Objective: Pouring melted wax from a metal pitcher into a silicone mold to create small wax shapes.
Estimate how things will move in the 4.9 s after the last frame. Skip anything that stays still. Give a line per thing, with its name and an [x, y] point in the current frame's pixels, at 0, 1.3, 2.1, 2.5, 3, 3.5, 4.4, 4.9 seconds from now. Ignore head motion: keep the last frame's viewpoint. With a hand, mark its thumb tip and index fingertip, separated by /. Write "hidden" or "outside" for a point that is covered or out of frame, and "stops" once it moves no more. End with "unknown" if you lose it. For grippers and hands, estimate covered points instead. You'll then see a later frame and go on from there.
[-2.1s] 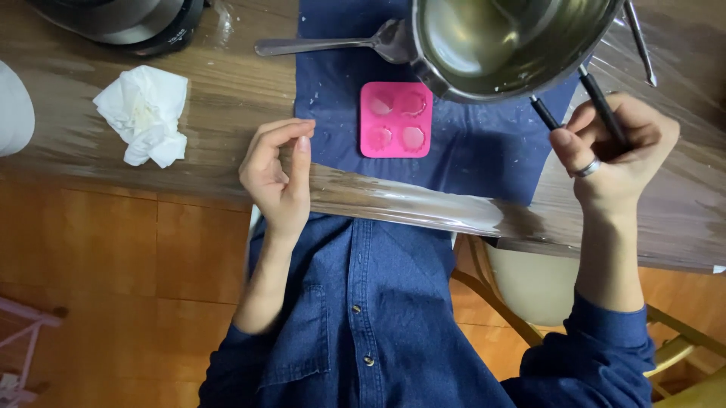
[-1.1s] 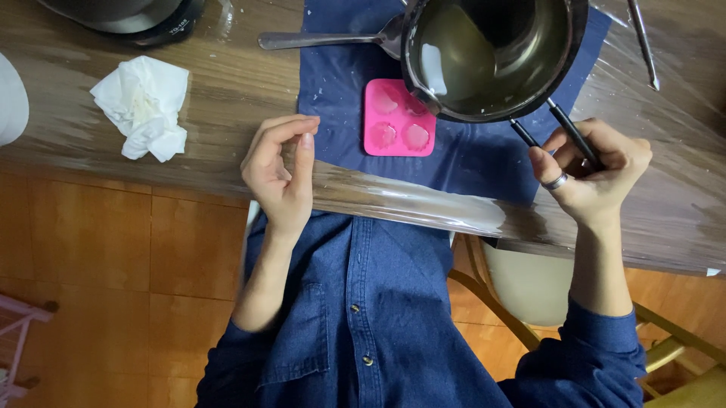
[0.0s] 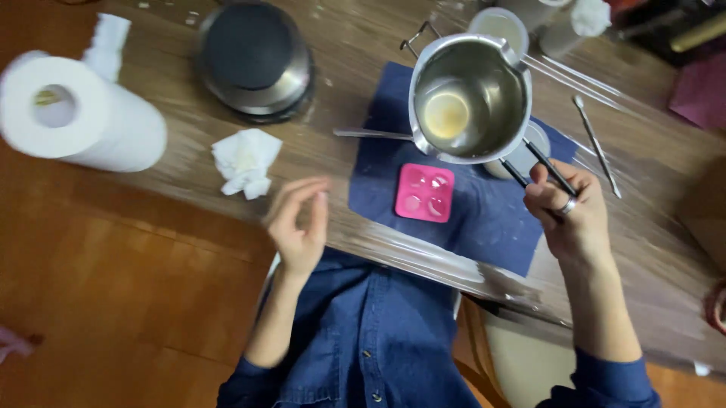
steel pouring pitcher with black loop handle: [470, 99] [253, 0] [279, 37] stops
left hand: [316, 192]/[326, 187] [262, 172]/[249, 163] [385, 193]/[397, 200] [390, 180]/[393, 167] [429, 231]/[418, 158] [428, 216]/[413, 155] stops
right hand: [529, 191]/[539, 191] [313, 82]/[294, 73] [499, 204]/[497, 235] [617, 154]/[611, 168] [582, 147]/[614, 142] [552, 155]/[588, 149] [441, 216]/[452, 154] [437, 216]/[449, 156]

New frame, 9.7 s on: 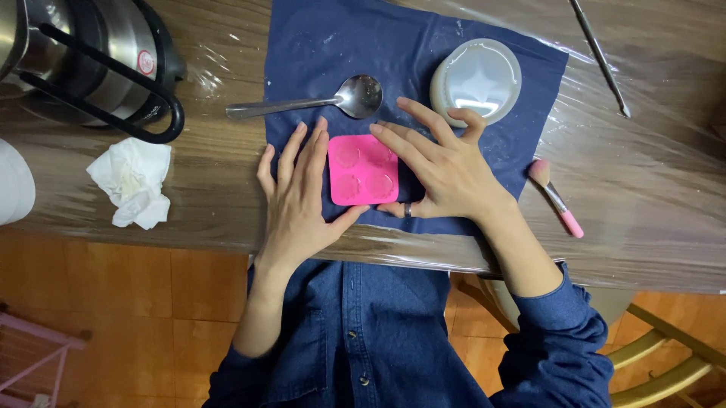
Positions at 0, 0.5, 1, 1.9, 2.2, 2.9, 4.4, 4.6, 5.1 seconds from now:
steel pouring pitcher with black loop handle: [14, 34] [14, 34] [14, 34] [14, 34] [14, 34] [14, 34] [14, 34] [14, 34] outside
left hand: [374, 203]/[325, 134] [372, 202]/[327, 135] [373, 202]/[326, 136] [373, 200]/[328, 137] [373, 199]/[326, 135] [371, 199]/[324, 134] [372, 200]/[325, 134] [369, 215]/[303, 135] [98, 86]/[145, 25]
right hand: [374, 209]/[374, 127] [374, 209]/[374, 126] [376, 212]/[373, 126] [440, 140]/[541, 26] [444, 127]/[519, 37] [452, 122]/[520, 39] [502, 115]/[495, 68] [568, 74]/[556, 47] [585, 86]/[574, 62]

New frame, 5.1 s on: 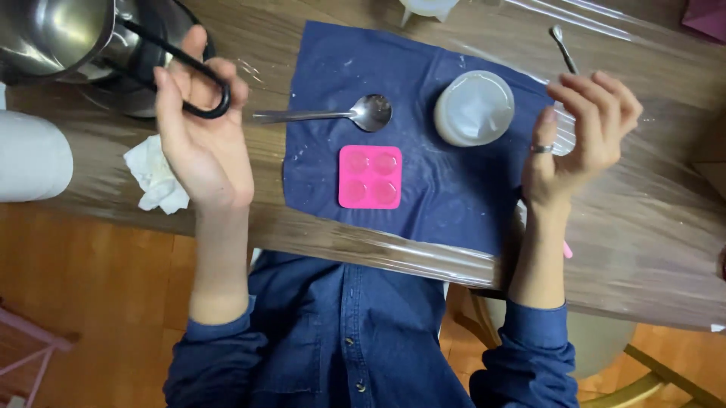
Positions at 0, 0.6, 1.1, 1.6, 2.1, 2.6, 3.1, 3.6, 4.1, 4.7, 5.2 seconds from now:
steel pouring pitcher with black loop handle: [50, 27] [267, 39] [440, 90] [628, 107] [604, 116] [577, 117] [565, 118] [557, 116] [552, 115] [546, 114] [543, 113]
left hand: [159, 77]/[200, 36] [298, 191]/[322, 198] [402, 258]/[413, 212] [314, 204]/[306, 193] [283, 202]/[268, 187] [287, 201]/[270, 186] [290, 207]/[274, 186] [292, 207]/[277, 185] [290, 213]/[279, 186] [294, 210]/[277, 184] [289, 213]/[277, 186]
right hand: [555, 108]/[549, 90] [366, 206]/[334, 173] [404, 220]/[389, 215] [618, 196]/[592, 173] [594, 174]/[599, 163] [570, 183]/[577, 174] [562, 187]/[578, 182] [561, 184]/[572, 174] [559, 183]/[571, 172] [556, 178]/[570, 179] [554, 175]/[567, 176]

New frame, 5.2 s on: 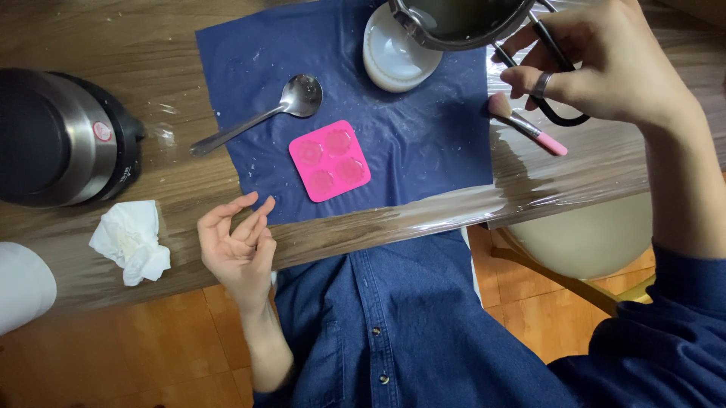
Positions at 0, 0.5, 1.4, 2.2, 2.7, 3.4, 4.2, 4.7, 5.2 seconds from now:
steel pouring pitcher with black loop handle: [463, 16] [463, 18] [468, 19] [462, 21] [462, 22] [476, 22] [458, 23] [459, 22] [627, 62]
left hand: [266, 230]/[240, 210] [269, 221]/[235, 207] [266, 227]/[238, 209] [264, 229]/[238, 210] [265, 224]/[235, 209] [268, 219]/[233, 208] [264, 220]/[248, 213] [267, 219]/[244, 209] [220, 238]/[245, 225]
right hand: [507, 77]/[521, 72] [510, 75]/[510, 60] [517, 77]/[515, 57] [510, 73]/[508, 63] [510, 77]/[511, 60] [523, 69]/[526, 50] [506, 71]/[511, 48] [508, 70]/[510, 58] [629, 43]/[594, 38]

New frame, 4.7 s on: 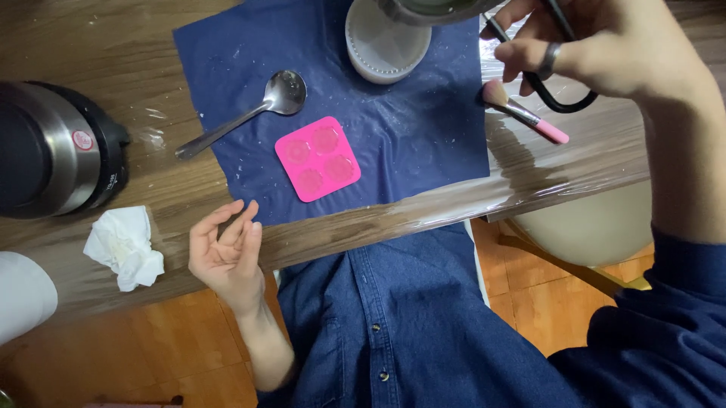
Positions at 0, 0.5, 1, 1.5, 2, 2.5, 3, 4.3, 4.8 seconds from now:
steel pouring pitcher with black loop handle: [440, 7] [631, 40] [658, 41] [593, 28] [580, 15] [219, 34] outside outside outside
left hand: [255, 222]/[231, 213] [209, 243]/[235, 228] [240, 225]/[240, 228] [233, 228]/[236, 219] [240, 225]/[226, 213] [250, 228]/[229, 212] [253, 229]/[235, 223] [249, 226]/[227, 220] [250, 226]/[230, 221]
right hand: [496, 56]/[497, 43] [632, 19]/[595, 15] [651, 8]/[625, 12] [552, 28]/[553, 27] [550, 34]/[528, 20] [328, 124]/[314, 105] [498, 17]/outside [504, 67]/[513, 61] [501, 65]/[511, 59]

